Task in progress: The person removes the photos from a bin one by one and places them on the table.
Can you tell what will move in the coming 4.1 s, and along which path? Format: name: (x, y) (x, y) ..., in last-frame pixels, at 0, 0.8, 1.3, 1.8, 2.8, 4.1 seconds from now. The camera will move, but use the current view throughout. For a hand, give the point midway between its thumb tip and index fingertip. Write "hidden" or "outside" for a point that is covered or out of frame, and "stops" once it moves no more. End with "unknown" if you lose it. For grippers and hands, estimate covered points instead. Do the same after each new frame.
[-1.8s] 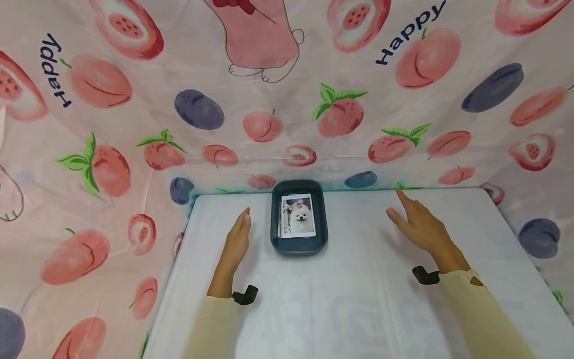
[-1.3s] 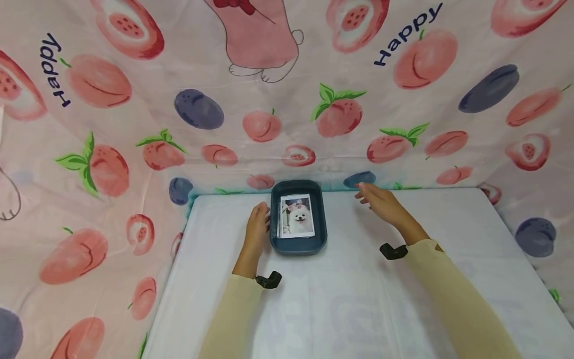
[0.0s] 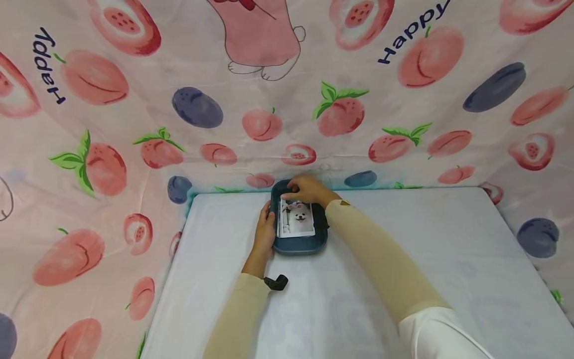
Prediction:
white dog photo: (297, 215) (296, 218) (294, 223) (295, 227) (296, 228) (309, 213)
right hand: (287, 192) (288, 197) (292, 202) (292, 208) (293, 210) (312, 188)

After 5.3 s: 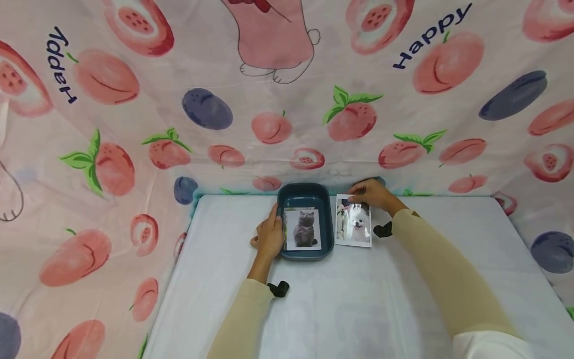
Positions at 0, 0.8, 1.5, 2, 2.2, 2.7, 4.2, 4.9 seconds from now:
right hand: (348, 197) (344, 204) (345, 204) (340, 193) (327, 193) (302, 208) (300, 217) (306, 202)

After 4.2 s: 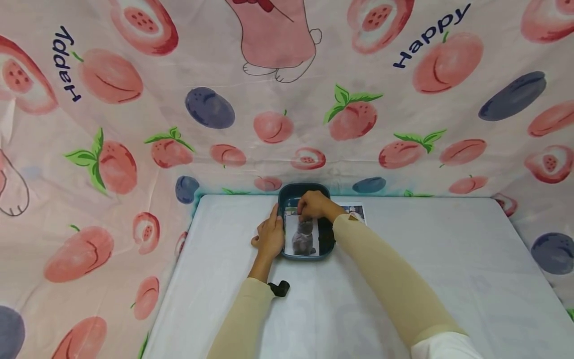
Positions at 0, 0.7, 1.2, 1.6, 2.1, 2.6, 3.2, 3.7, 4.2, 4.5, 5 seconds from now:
gray cat photo: (302, 234) (309, 221) (335, 220) (357, 235) (358, 264) (355, 267) stops
right hand: (301, 217) (307, 201) (336, 198) (359, 214) (358, 242) (353, 248) (350, 249) (350, 250) (350, 250) (351, 249) (345, 226)

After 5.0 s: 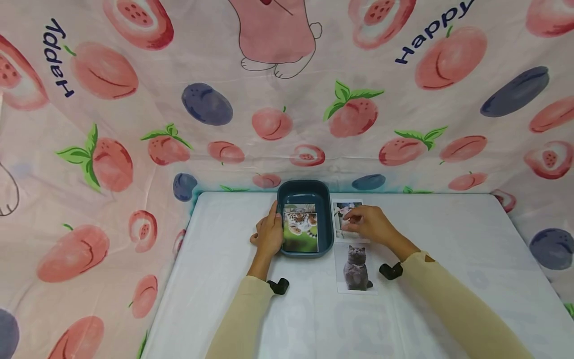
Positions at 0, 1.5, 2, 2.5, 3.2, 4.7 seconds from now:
tiger cub photo: (300, 228) (300, 229) (301, 228) (302, 229) (302, 228) (374, 247)
right hand: (344, 224) (293, 215) (296, 217) (296, 219) (298, 218) (372, 226)

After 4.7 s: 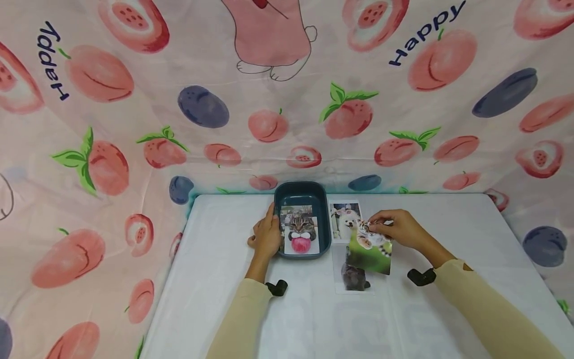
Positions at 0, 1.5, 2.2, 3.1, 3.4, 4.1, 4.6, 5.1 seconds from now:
tiger cub photo: (370, 247) (394, 268) stops
right hand: (369, 226) (386, 248) (382, 243) (314, 208) (297, 212) (292, 219) stops

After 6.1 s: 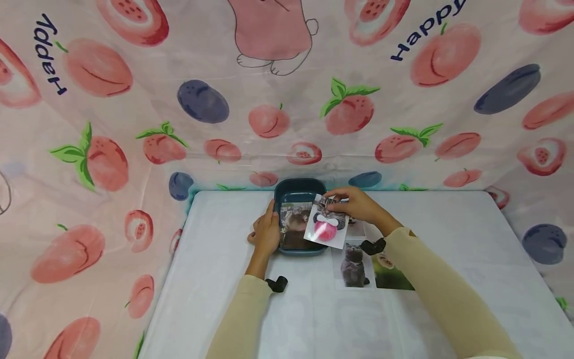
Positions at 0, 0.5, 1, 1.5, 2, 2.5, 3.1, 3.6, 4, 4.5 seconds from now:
tabby cat with pink ball photo: (327, 221) (363, 221) (381, 217) stops
right hand: (326, 202) (360, 202) (376, 200) (378, 201) (375, 203) (377, 203) (357, 190) (307, 199) (292, 210) (294, 214)

